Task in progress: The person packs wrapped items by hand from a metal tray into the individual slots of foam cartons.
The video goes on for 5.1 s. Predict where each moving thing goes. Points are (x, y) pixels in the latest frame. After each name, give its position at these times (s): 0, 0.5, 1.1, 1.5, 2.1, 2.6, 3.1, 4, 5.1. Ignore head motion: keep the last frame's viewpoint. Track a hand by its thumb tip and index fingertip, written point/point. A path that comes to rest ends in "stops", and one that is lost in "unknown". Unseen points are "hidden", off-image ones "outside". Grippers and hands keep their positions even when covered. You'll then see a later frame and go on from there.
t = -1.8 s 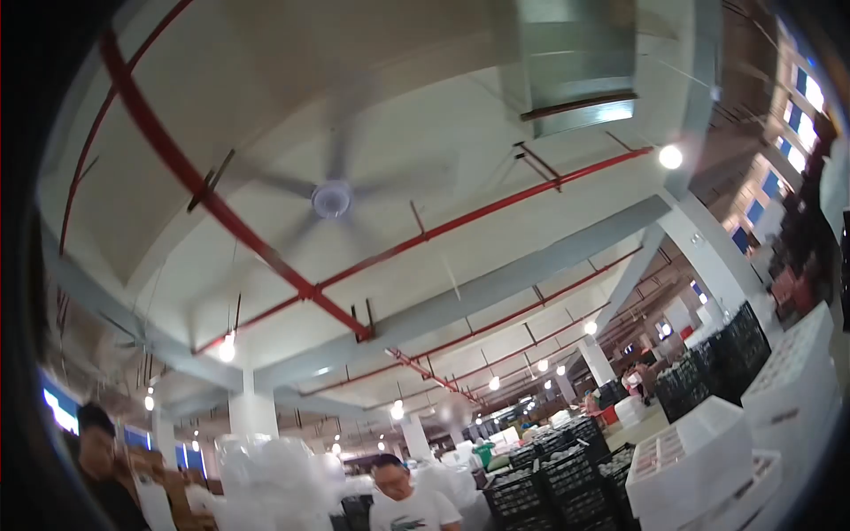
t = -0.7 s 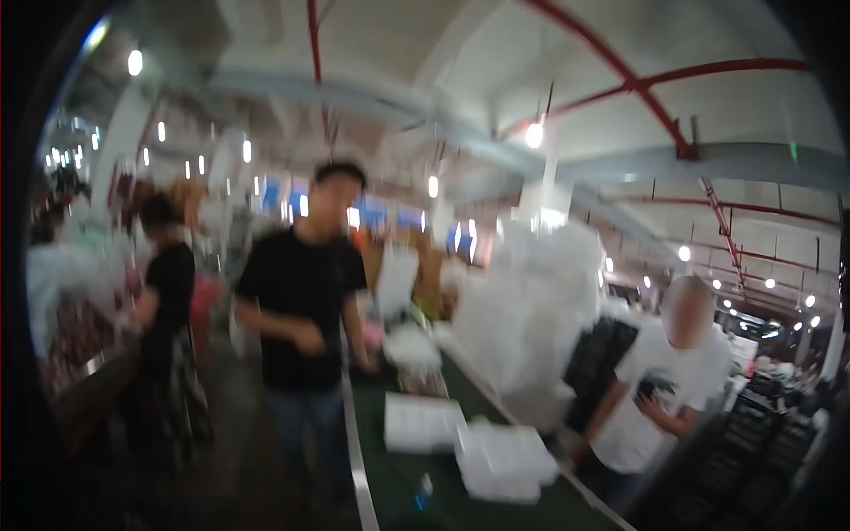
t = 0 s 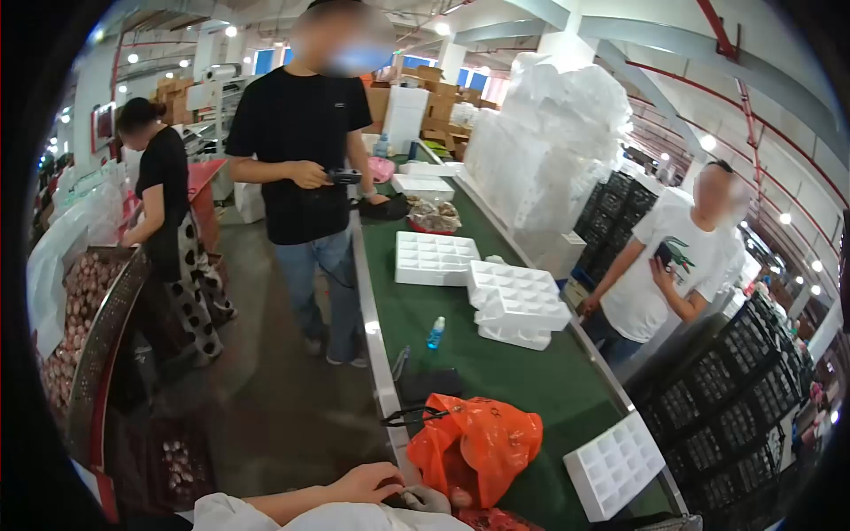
left hand: (407, 496)/(409, 490) (334, 460)/(301, 366) unknown
right hand: (410, 500)/(407, 495) (415, 509)/(413, 504) (417, 511)/(414, 507) (418, 510)/(415, 507) (420, 513)/(418, 508) (421, 515)/(419, 510) (421, 513)/(414, 509) (226, 357)/(273, 154) (74, 220)/(69, 201)

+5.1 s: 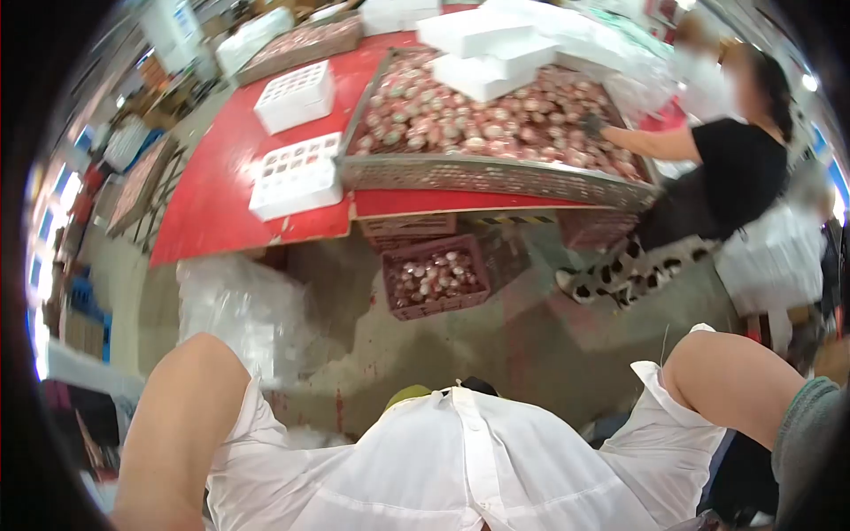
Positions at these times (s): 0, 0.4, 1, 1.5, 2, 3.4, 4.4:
plastic-wrapped egg: hidden hidden hidden hidden (378, 110) (304, 124) (289, 140)

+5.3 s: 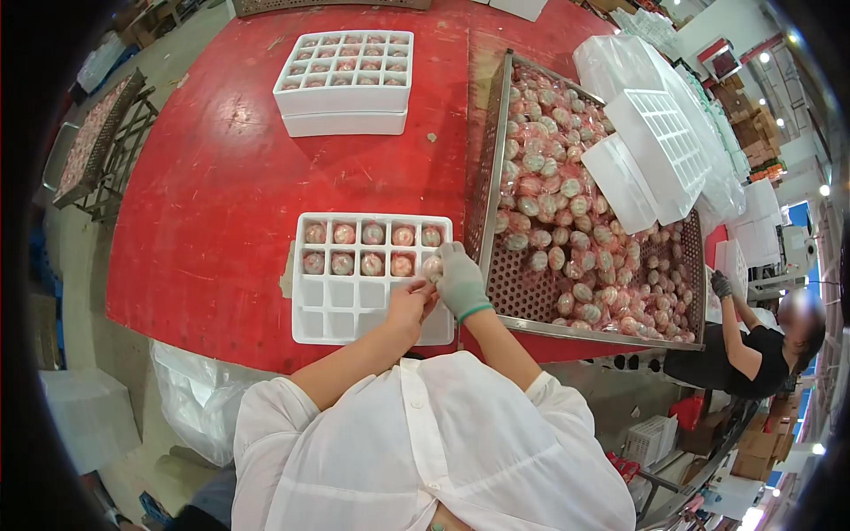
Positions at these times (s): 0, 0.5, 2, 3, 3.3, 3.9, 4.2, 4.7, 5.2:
plastic-wrapped egg: (433, 267) hidden hidden hidden hidden (413, 259) stops
plastic-wrapped egg: hidden hidden hidden (384, 303) (323, 311) (331, 320) (319, 308) (309, 302) (333, 222)
left hand: (429, 287)/(429, 279) (334, 297)/(325, 282) (422, 302)/(427, 278) (360, 326)/(367, 318) (311, 316)/(324, 310) (300, 312)/(308, 313) (288, 321)/(293, 319) (291, 337)/(278, 304) (287, 311)/(285, 278)
right hand: (434, 267)/(442, 249) (427, 261)/(427, 261) (468, 333)/(459, 310) (366, 384)/(385, 370) (300, 382)/(317, 353) (294, 338)/(302, 308) (288, 318)/(297, 298) (287, 310)/(289, 305) (407, 274)/(406, 268)

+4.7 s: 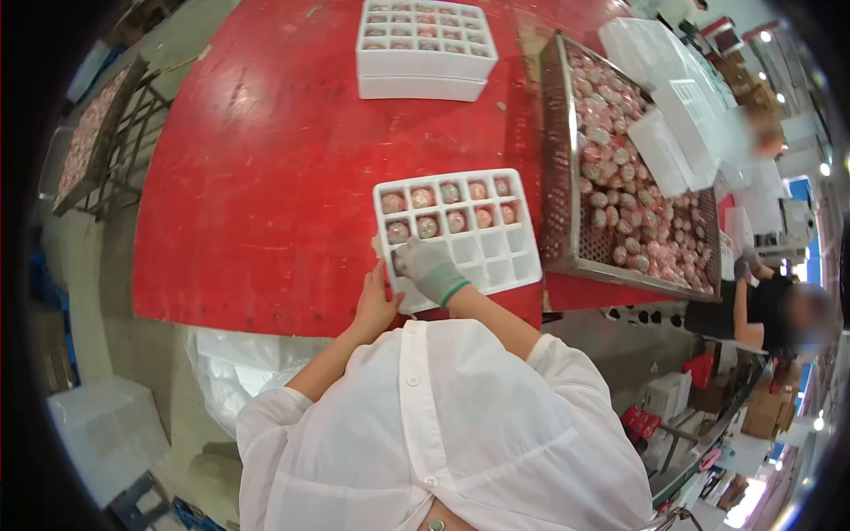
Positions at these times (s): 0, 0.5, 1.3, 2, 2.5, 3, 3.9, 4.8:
plastic-wrapped egg: (402, 260) (398, 228) stops
plastic-wrapped egg: hidden hidden hidden (608, 327) (552, 308) (468, 292) (459, 268) (427, 229)
left hand: (399, 294)/(380, 261) (388, 269)/(386, 234) (449, 244)/(457, 230) (594, 325)/(598, 316) (533, 294)/(554, 282) (466, 273)/(463, 245) (437, 274)/(444, 266) (385, 252)/(382, 216)
right hand: (399, 266)/(398, 261) (545, 223)/(542, 217) (606, 211)/(607, 208) (613, 336)/(621, 321) (552, 323)/(557, 302) (469, 315)/(482, 289) (457, 274)/(469, 253) (429, 234)/(427, 231)

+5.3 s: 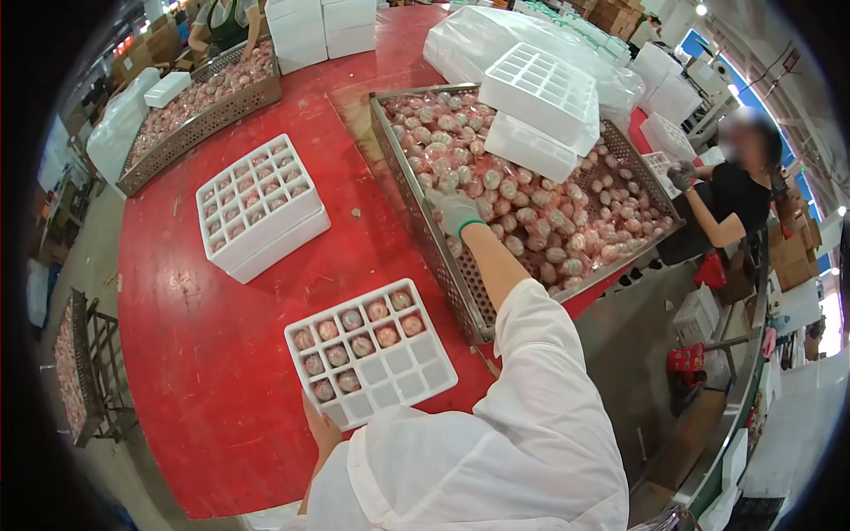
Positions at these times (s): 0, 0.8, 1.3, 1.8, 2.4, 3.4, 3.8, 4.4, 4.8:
plastic-wrapped egg: hidden (452, 287) (388, 413) (387, 425) (367, 424) (379, 401) (378, 390) (371, 369) (371, 372)
left hand: (324, 417)/(305, 390) (316, 394)/(308, 378) (371, 417)/(364, 403) (357, 416)/(364, 417) (335, 407)/(338, 407) (367, 406)/(367, 394) (368, 395)/(364, 388) (377, 409)/(367, 386) (375, 410)/(368, 383)
right hand: (442, 216)/(436, 197) (454, 300)/(457, 271) (393, 437)/(386, 383) (390, 442)/(389, 409) (368, 445)/(364, 412) (377, 415)/(383, 390) (375, 398)/(380, 383) (371, 373)/(374, 369) (384, 356)/(382, 354)

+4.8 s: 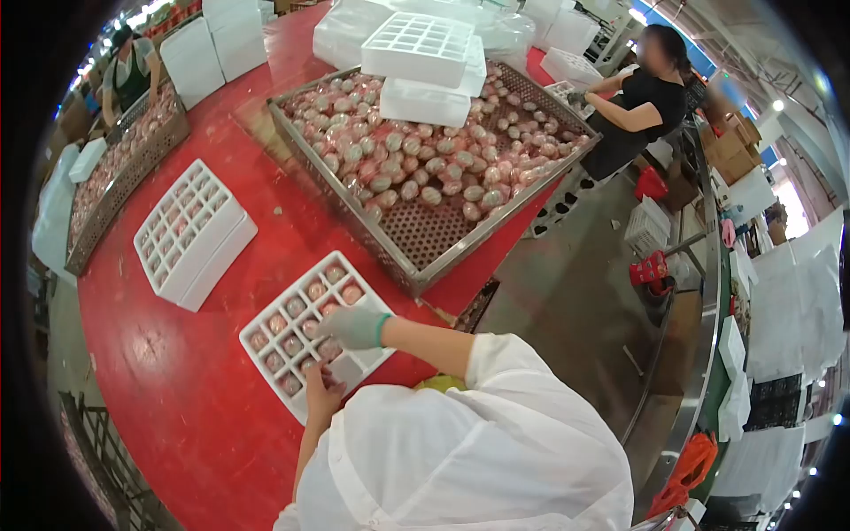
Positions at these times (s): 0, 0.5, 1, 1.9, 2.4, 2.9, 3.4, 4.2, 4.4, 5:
plastic-wrapped egg: hidden hidden (391, 271) (335, 384) (345, 382) (353, 331) stops
left hand: (343, 386)/(327, 360) (342, 384)/(328, 364) (344, 357)/(319, 331) (306, 372)/(311, 374) (323, 362)/(332, 361) (356, 363)/(355, 347) (346, 364)/(346, 353) (340, 367)/(344, 361) (336, 364)/(342, 359) (332, 342)/(312, 322)
right hand: (331, 327)/(330, 326) (495, 195)/(505, 190) (397, 271)/(398, 270) (333, 406)/(322, 379) (349, 403)/(334, 369) (352, 339)/(353, 322) (339, 331)/(342, 329) (485, 179)/(488, 173) (486, 174)/(491, 168) (371, 296)/(360, 278)

